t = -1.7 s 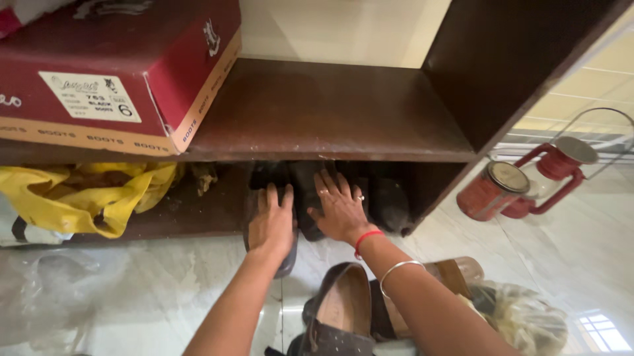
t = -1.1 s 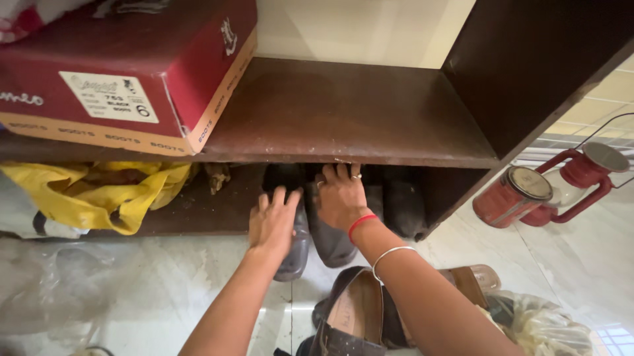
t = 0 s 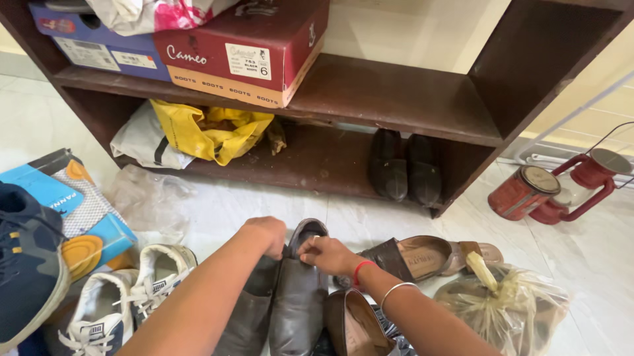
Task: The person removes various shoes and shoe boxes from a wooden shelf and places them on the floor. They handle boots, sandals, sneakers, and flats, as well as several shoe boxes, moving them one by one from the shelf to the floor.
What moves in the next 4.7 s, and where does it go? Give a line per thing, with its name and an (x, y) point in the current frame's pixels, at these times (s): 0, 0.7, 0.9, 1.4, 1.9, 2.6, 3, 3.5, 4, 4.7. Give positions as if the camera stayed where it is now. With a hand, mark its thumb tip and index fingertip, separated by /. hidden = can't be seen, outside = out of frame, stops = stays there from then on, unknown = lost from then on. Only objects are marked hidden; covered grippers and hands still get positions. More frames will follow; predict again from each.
dark grey-brown loafer: (248, 309) (239, 258) stops
dark grey-brown loafer: (299, 294) (313, 240) stops
glossy dark slip-on shoe with gold emblem: (387, 168) (387, 168) (387, 168) (387, 168) (389, 180) (386, 191) (353, 240) (329, 255) (318, 227) (318, 227)
glossy dark slip-on shoe with gold emblem: (424, 172) (424, 172) (424, 172) (424, 172) (431, 184) (427, 195) (416, 239) (403, 275) (351, 220) (351, 220)
left hand: (275, 260)/(273, 249) (369, 215)/(371, 208) (382, 207)/(388, 196) (383, 224)/(392, 198) (376, 251)/(376, 222) (391, 218)/(387, 194) (350, 262)/(341, 246) (332, 280)/(318, 273) (308, 225)/(305, 224) (241, 182)/(247, 178)
right hand: (305, 258)/(302, 255) (411, 216)/(411, 209) (422, 212)/(421, 202) (414, 219)/(419, 212) (386, 243)/(407, 235) (405, 212)/(417, 200) (394, 238)/(401, 236) (370, 281)/(375, 278) (347, 222)/(345, 221) (310, 192)/(308, 184)

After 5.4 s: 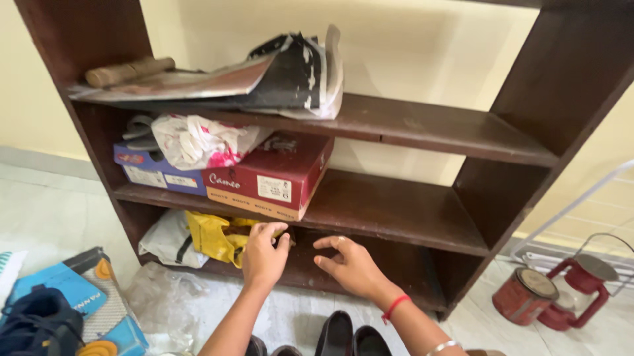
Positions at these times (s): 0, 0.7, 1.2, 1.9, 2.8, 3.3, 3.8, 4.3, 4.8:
red Cameo shoe box: (272, 173) (272, 173) (274, 179) (288, 208) (247, 255) (248, 287) (181, 308) outside outside
white plastic bag with pink print: (203, 141) (203, 141) (203, 141) (212, 167) (146, 296) (91, 355) outside hidden hidden
left hand: (288, 235)/(286, 227) (275, 185)/(270, 203) (280, 174)/(252, 200) (264, 235)/(269, 241) (133, 287)/(140, 288) (38, 299)/(46, 301) outside unknown
right hand: (320, 261)/(320, 247) (313, 242)/(312, 229) (324, 240)/(325, 229) (321, 236)/(345, 241) (300, 293)/(304, 260) (324, 285)/(309, 295) (268, 285)/(250, 300) outside outside

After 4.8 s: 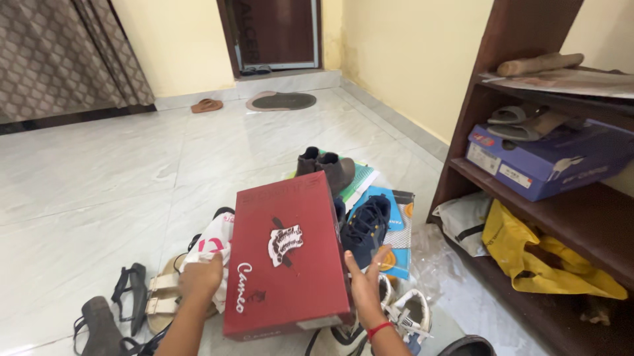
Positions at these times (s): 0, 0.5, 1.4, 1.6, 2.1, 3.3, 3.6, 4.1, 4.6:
red Cameo shoe box: (284, 252) (280, 254) (231, 329) (231, 339) (221, 330) hidden hidden hidden hidden
stack of black and printed sheets: (580, 84) (580, 84) (580, 84) (580, 84) (580, 84) (580, 84) (580, 84) outside outside
left hand: (221, 259)/(198, 274) (224, 256)/(219, 284) (191, 289)/(160, 271) (250, 302)/(197, 274) (355, 280)/(316, 243) (614, 249)/(601, 208) outside outside outside
right hand: (341, 255)/(382, 244) (313, 285)/(327, 268) outside/(289, 333) outside/(306, 322) (350, 301)/(360, 266) outside outside outside outside

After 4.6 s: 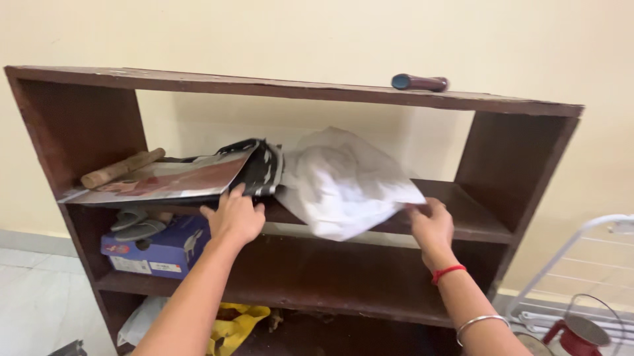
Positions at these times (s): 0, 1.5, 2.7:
white bag containing sneakers: (345, 185) (389, 212) (383, 255)
stack of black and printed sheets: (188, 178) (195, 197) (195, 197)
left hand: (258, 204)/(249, 202) (350, 244)/(367, 229) (331, 265)/(322, 251)
right hand: (404, 203)/(420, 197) (430, 213)/(432, 203) (409, 285)/(418, 254)

